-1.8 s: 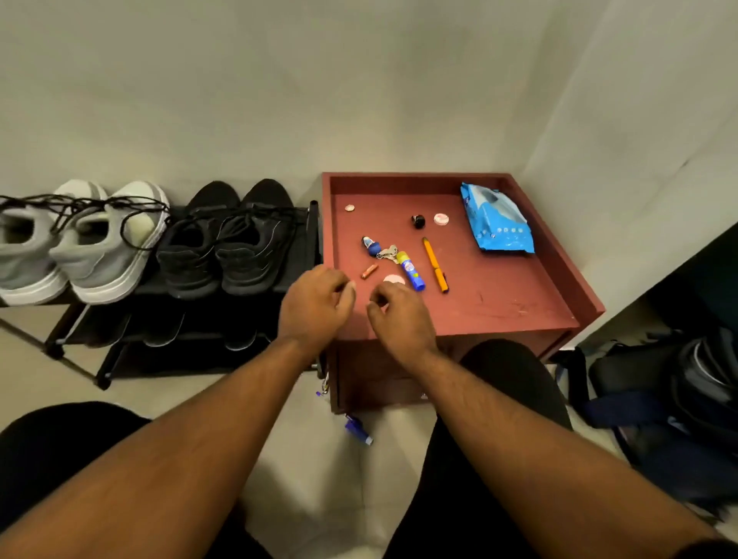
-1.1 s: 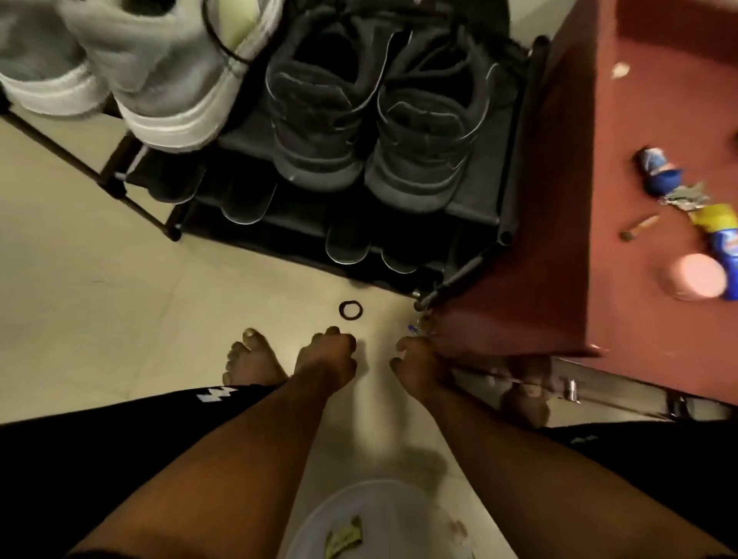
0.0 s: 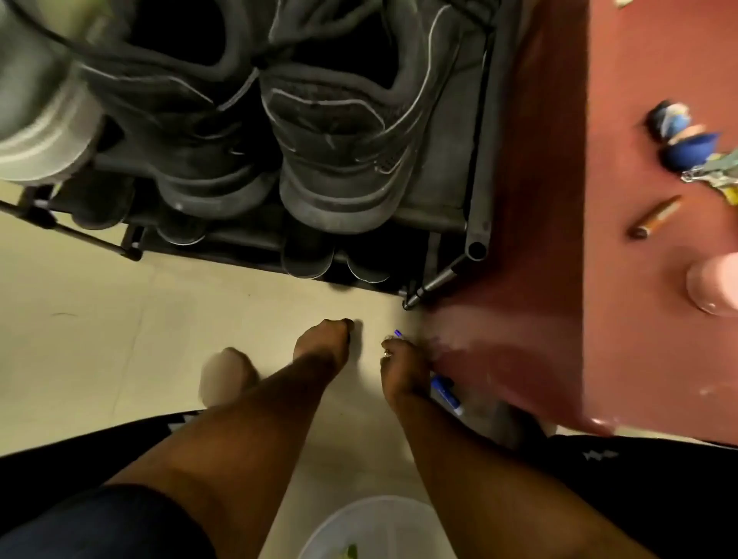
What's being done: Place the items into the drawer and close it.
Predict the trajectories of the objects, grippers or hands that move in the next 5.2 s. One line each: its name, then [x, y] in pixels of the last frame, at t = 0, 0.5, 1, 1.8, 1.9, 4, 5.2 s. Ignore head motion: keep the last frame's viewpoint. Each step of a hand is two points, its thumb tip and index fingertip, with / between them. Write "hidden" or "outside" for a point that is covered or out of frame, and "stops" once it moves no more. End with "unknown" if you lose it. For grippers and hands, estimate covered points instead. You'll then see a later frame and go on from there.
black band: hidden [392, 452] [731, 334] [658, 328] stops
orange and silver nail clipper: [386, 355] [435, 429] outside [723, 333] stops
blue ballpoint pen: [422, 360] [422, 360] [422, 360] [422, 360] [422, 360] [411, 421] [686, 144]
blue and white glue stick: [447, 396] [447, 396] [447, 396] [447, 396] [447, 396] [439, 446] outside
left hand: [344, 333]/[347, 325] [414, 432]/[378, 431] [737, 349]/[706, 294] [397, 435]/[402, 420] [391, 424]/[399, 414] [395, 427]/[395, 412] [703, 175]/[698, 185]
right hand: [389, 355]/[385, 342] [456, 437]/[454, 427] outside [440, 442]/[436, 435] [442, 443]/[438, 430] [459, 438]/[455, 433] outside

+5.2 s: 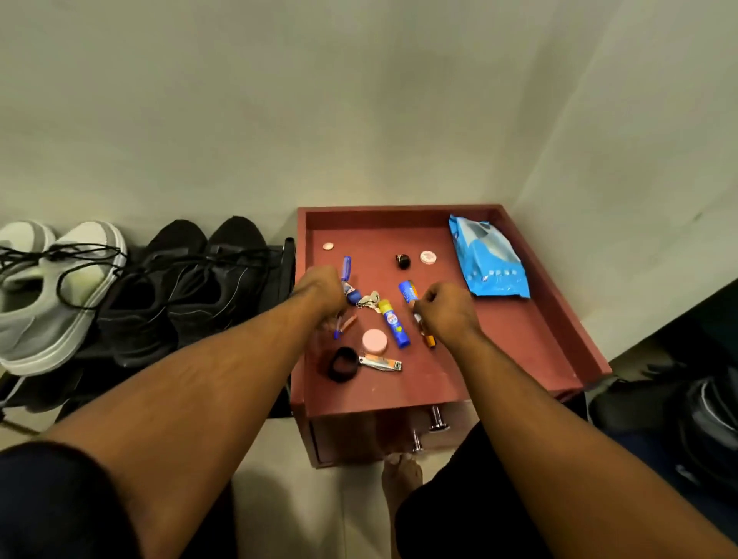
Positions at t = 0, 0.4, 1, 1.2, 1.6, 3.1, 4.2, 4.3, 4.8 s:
orange and silver nail clipper: [381, 363] [381, 363] [381, 363] [381, 363] [381, 363] [381, 363] [431, 502] [425, 505] [424, 550]
blue ballpoint pen: [343, 295] [331, 281] [326, 302] stops
blue and white glue stick: [411, 297] [398, 291] [393, 297] stops
red wooden drawer: [435, 414] [435, 414] [435, 414] [428, 412] [425, 413] [459, 499] stops
left hand: [341, 305]/[337, 309] [335, 292]/[326, 291] [378, 395]/[385, 384] [380, 393]/[391, 370] [378, 411]/[378, 375] [370, 366]/[365, 356] [373, 496]/[380, 483] [372, 502]/[378, 488] [383, 542]/[381, 513]
right hand: [411, 302]/[421, 312] [407, 293]/[414, 299] [431, 428]/[433, 409] [434, 438]/[433, 421] [440, 419]/[432, 411] [405, 395]/[398, 396] [449, 494]/[445, 501] [443, 499]/[439, 505] [434, 541]/[432, 546]

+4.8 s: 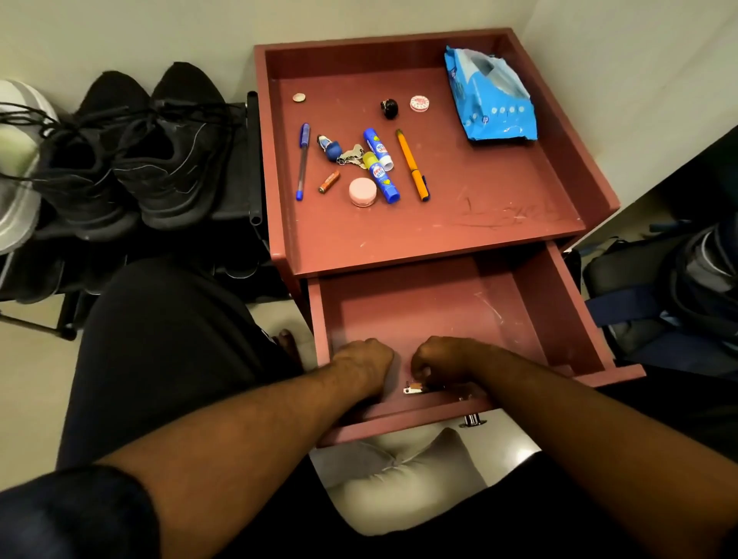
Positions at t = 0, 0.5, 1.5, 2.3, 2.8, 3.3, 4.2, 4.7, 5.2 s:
blue ballpoint pen: [302, 161] [302, 161] [302, 161] [302, 161] [302, 161] [302, 161] [309, 126] [387, 133] [449, 329]
blue and white glue stick: [378, 150] [378, 150] [378, 150] [378, 150] [378, 150] [378, 150] [375, 138] [442, 171] [505, 305]
blue glue stick with yellow cap: [381, 177] [381, 177] [381, 177] [378, 168] [464, 268] [472, 326] [480, 320] stops
orange pen: [412, 165] [410, 156] [481, 368] [487, 352] stops
small round pink container: [362, 191] [368, 188] hidden [413, 350] stops
small copper battery: [329, 181] [329, 181] [329, 181] [389, 234] [431, 270] [415, 291] [392, 319] stops
left hand: [381, 384]/[378, 363] [379, 200]/[365, 170] [412, 357]/[421, 339] [342, 179]/[329, 176] [430, 261]/[427, 258] [396, 315]/[397, 315] [313, 143]/[310, 130] [380, 182]/[384, 140] [431, 318]/[431, 318]
right hand: [429, 382]/[427, 385] [413, 176]/[417, 172] [497, 349]/[502, 359] [373, 178]/[391, 177] [471, 298]/[476, 286] [479, 335]/[482, 323] [377, 147]/[380, 137] [445, 199]/[443, 171] [519, 315]/[517, 310]

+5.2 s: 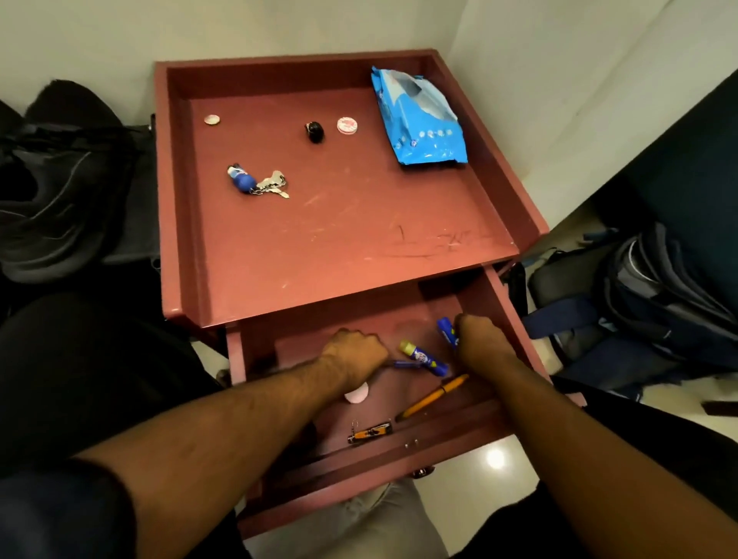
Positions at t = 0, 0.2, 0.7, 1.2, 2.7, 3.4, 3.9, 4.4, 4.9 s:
blue ballpoint pen: [392, 364] [398, 364] [373, 350] stops
keys with blue figure keychain: [257, 182] [257, 182] [257, 182] [263, 181] [334, 182] [379, 383] stops
small round black object: [315, 131] [315, 131] [315, 131] [315, 131] [315, 131] [315, 131] [315, 131] [320, 131] [309, 153]
white and pink round cap: [347, 126] [347, 126] [347, 126] [347, 126] [347, 126] [347, 126] [347, 126] [341, 123] [355, 150]
left hand: [372, 353]/[374, 353] [377, 350]/[378, 348] [397, 298]/[371, 306] [247, 180]/[249, 157] [268, 184]/[266, 184] [322, 366]/[317, 367] [337, 259]/[339, 265] [322, 138]/[323, 115] [333, 165]/[323, 161]
right hand: [463, 343]/[461, 336] [461, 337]/[455, 332] [416, 311]/[414, 313] [279, 189]/[273, 152] [321, 207]/[318, 190] [378, 389]/[376, 380] [357, 261]/[356, 261] [343, 134]/[330, 112] [359, 152]/[348, 139]

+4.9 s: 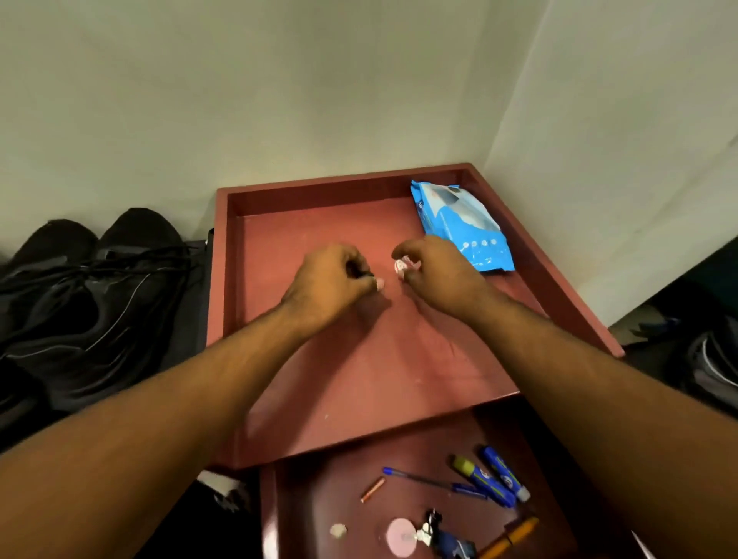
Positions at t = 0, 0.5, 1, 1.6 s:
white and pink round cap: [401, 267] [423, 468] stops
red wooden drawer: [432, 493] [432, 493] [432, 493] [444, 512]
left hand: [379, 283]/[369, 279] [343, 492]/[345, 477] [379, 480]/[367, 447] outside
right hand: [405, 267]/[393, 254] [432, 467]/[413, 452] [436, 486]/[424, 484] outside

